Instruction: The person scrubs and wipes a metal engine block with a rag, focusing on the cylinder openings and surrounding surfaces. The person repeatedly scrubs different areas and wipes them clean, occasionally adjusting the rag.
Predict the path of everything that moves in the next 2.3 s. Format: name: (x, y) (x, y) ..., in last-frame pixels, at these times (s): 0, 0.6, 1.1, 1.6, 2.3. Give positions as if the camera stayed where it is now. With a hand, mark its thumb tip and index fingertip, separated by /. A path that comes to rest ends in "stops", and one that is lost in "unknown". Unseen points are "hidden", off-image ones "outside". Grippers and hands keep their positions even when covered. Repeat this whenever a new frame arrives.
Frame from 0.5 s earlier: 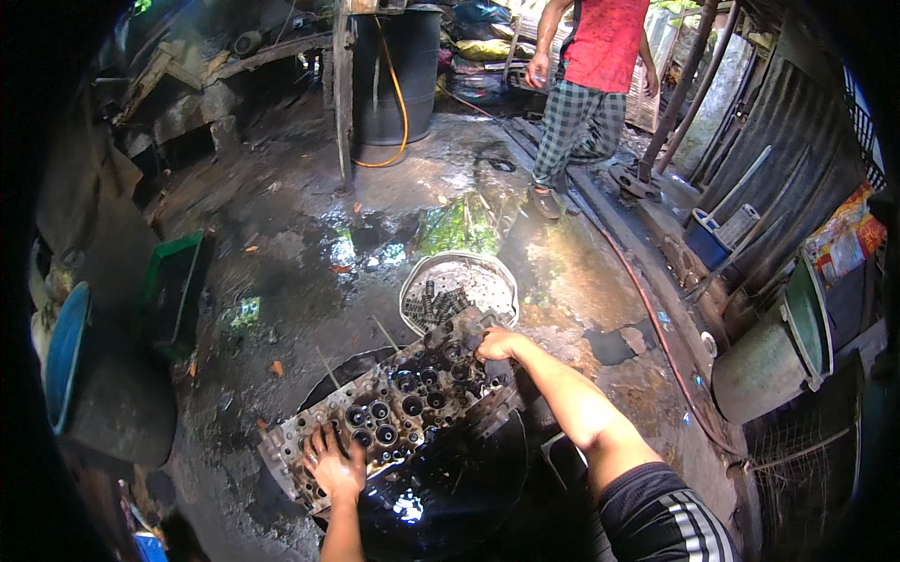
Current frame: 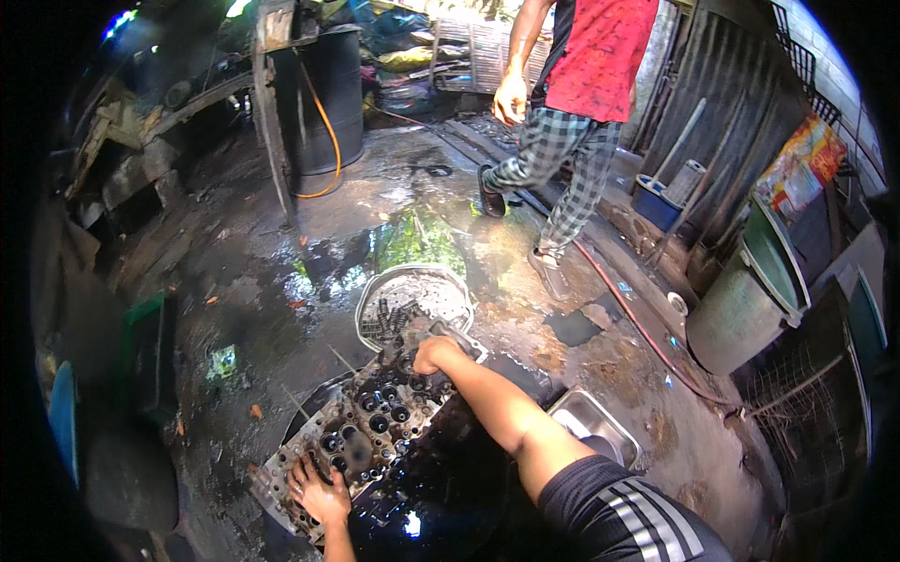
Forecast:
dark grey rag: (418, 336) (600, 384) (642, 541) (623, 536) (616, 549)
left hand: (332, 472)/(303, 457) (326, 459)/(295, 445) (325, 449)/(291, 437) (319, 449)/(284, 434) (311, 444)/(281, 435)
right hand: (427, 368)/(428, 365) (605, 399)/(603, 374) (646, 549)/(643, 553) (624, 552)/(621, 555) (616, 558)/(616, 557)

